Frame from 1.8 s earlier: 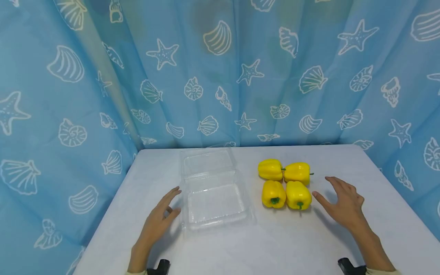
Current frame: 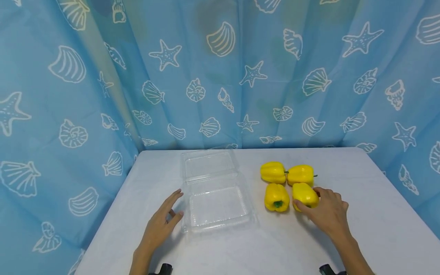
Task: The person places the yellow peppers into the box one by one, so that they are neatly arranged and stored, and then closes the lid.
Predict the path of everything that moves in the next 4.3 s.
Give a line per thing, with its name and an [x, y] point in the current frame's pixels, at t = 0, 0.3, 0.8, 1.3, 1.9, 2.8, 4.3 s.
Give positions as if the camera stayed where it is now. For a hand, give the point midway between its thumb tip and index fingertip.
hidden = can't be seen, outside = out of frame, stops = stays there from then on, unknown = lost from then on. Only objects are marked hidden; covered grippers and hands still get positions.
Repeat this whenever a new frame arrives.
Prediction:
yellow bell pepper: [305, 196] [309, 192] [308, 189] [303, 184] [296, 181] [281, 178] [258, 177]
right hand: [304, 194] [310, 190] [309, 187] [306, 183] [297, 180] [283, 177] [263, 175]

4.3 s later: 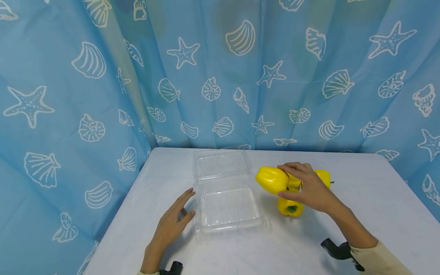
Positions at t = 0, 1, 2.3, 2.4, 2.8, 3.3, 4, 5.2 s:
yellow bell pepper: [272, 180] [254, 183] [233, 186] [232, 186] [228, 187] [224, 188] [218, 190] [211, 194]
right hand: [278, 178] [260, 181] [240, 183] [239, 183] [235, 184] [230, 185] [224, 188] [218, 190]

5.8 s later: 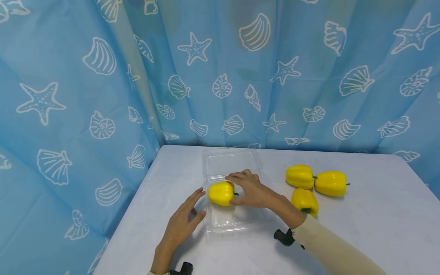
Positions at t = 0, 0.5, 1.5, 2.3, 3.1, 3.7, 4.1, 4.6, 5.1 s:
right hand: [231, 188] [245, 178] [284, 176] [304, 177] [306, 185] [308, 195] [304, 196] stops

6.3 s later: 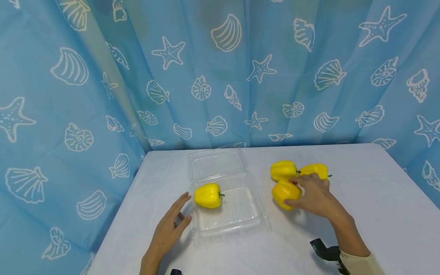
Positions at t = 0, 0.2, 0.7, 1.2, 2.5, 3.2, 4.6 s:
yellow bell pepper: [286, 194] [287, 193] [284, 189] [281, 185] [267, 181] [259, 179] [242, 180]
right hand: [287, 188] [287, 187] [286, 183] [283, 181] [270, 179] [262, 176] [245, 178]

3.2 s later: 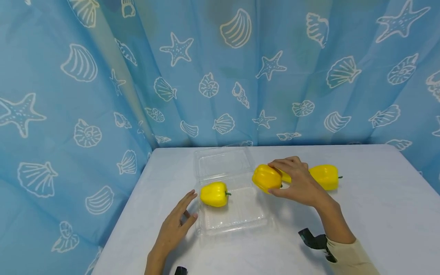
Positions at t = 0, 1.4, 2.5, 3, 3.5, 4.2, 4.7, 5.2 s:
yellow bell pepper: [267, 179] [250, 180] [245, 186] [245, 187] stops
right hand: [269, 176] [252, 178] [246, 184] [245, 185] [245, 186] [245, 186] [247, 183] [261, 173]

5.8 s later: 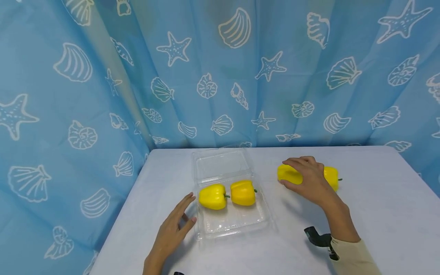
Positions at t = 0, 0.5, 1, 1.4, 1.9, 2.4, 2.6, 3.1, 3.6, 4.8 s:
yellow bell pepper: [329, 178] [329, 178] [329, 178] [329, 178] [329, 178] [326, 177] [326, 177] [329, 177] [334, 174] [316, 171]
right hand: [282, 171] [296, 170] [311, 169] [318, 170] [325, 171] [328, 172] [327, 173] [332, 175] [336, 171] [318, 168]

